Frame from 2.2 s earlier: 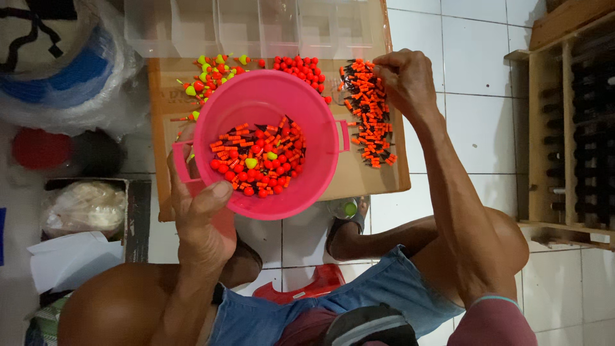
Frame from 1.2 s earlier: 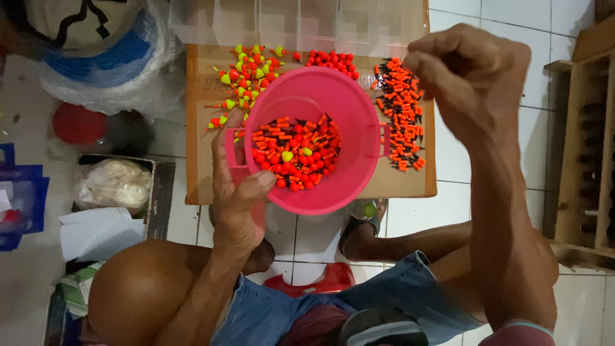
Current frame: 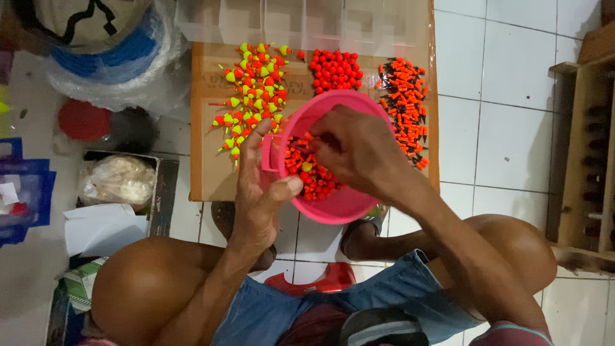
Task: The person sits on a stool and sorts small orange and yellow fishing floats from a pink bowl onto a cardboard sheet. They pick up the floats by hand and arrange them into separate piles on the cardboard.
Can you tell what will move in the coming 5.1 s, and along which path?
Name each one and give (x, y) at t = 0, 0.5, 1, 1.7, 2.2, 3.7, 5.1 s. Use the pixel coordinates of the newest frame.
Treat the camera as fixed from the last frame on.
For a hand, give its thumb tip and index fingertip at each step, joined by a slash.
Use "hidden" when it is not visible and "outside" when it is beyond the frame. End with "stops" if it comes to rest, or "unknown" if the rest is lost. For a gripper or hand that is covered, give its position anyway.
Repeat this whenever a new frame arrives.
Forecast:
pink plastic bowl: (334, 157) (329, 157) (324, 150) (298, 132) (284, 122) (307, 133) (331, 154)
orange and black stick floats: hidden (326, 126) (370, 112) (431, 68) hidden hidden hidden
left hand: (297, 187)/(270, 122) (295, 182)/(269, 124) (284, 180)/(255, 118) (257, 173)/(221, 116) (245, 168)/(215, 113) (269, 179)/(231, 109) (286, 182)/(264, 120)
right hand: (317, 146)/(316, 142) (327, 138)/(324, 138) (370, 123)/(359, 115) (425, 81)/(429, 81) (433, 117)/(431, 123) (406, 99)/(413, 91) (318, 150)/(312, 146)

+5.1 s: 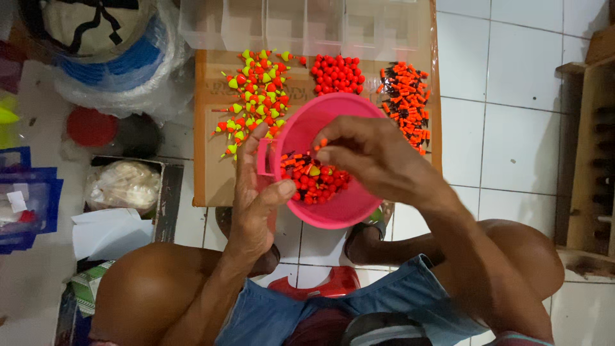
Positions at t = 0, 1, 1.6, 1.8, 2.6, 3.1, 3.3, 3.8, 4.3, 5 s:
pink plastic bowl: (332, 161) (335, 160) (327, 157) (312, 151) (316, 148) (316, 149) (316, 149) (322, 150) (332, 160) (323, 165)
orange and black stick floats: (322, 144) (339, 149) (399, 104) (437, 89) (423, 132) (418, 138) (419, 137) hidden hidden hidden
left hand: (288, 188)/(266, 126) (293, 182)/(264, 123) (283, 186)/(255, 127) (266, 190)/(241, 122) (274, 173)/(242, 111) (272, 174)/(243, 115) (273, 177)/(243, 117) (274, 181)/(243, 120) (293, 190)/(261, 124) (284, 196)/(252, 125)
right hand: (320, 156)/(314, 152) (339, 162)/(340, 142) (395, 118)/(400, 102) (428, 99)/(441, 95) (426, 138)/(423, 135) (424, 145)/(416, 145) (426, 145)/(419, 145) (434, 127)/(423, 119) (353, 168)/(340, 158) (333, 170)/(317, 163)

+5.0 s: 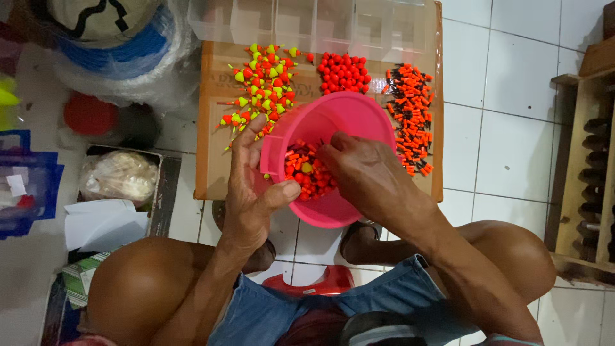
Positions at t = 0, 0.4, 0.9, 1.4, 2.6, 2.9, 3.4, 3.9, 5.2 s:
pink plastic bowl: (333, 160) (331, 159) (321, 153) (303, 143) (302, 137) (303, 139) (324, 151) (327, 156) (258, 111)
orange and black stick floats: hidden (321, 153) (334, 145) (417, 77) (430, 119) (432, 119) hidden hidden hidden
left hand: (295, 188)/(263, 117) (293, 186)/(264, 118) (280, 183)/(249, 116) (260, 181)/(226, 119) (261, 180)/(230, 111) (263, 180)/(230, 115) (287, 185)/(253, 114) (291, 186)/(255, 119) (215, 168)/(187, 108)
right hand: (339, 166)/(323, 158) (328, 158)/(321, 151) (343, 143)/(334, 128) (423, 87)/(426, 66) (431, 124)/(427, 124) (435, 123)/(430, 125) (371, 155)/(368, 147) (318, 174)/(315, 174) (378, 145)/(377, 150)

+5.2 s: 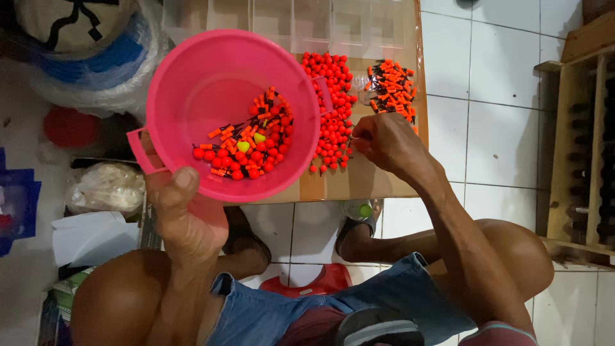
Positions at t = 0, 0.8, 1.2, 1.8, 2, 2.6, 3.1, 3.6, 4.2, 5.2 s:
pink plastic bowl: (234, 116) (255, 126) (293, 148) (316, 168) (319, 173) (297, 156) (224, 118) (232, 122) (244, 127) (321, 183)
round red float: hidden hidden hidden hidden hidden (318, 151) (347, 112) hidden hidden hidden
left hand: (192, 176)/(161, 117) (213, 184)/(174, 119) (251, 191)/(216, 122) (272, 200)/(244, 128) (271, 200)/(251, 131) (252, 191)/(225, 122) (186, 175)/(144, 124) (191, 176)/(150, 125) (202, 179)/(161, 121) (281, 204)/(262, 136)
right hand: (363, 143)/(362, 147) (371, 142)/(360, 135) (366, 133)/(357, 135) (313, 204)/(301, 192) (312, 204)/(291, 194) (326, 162)/(314, 146) (350, 120)/(346, 115) (326, 158)/(316, 159) (347, 130)/(358, 137) (298, 178)/(282, 158)

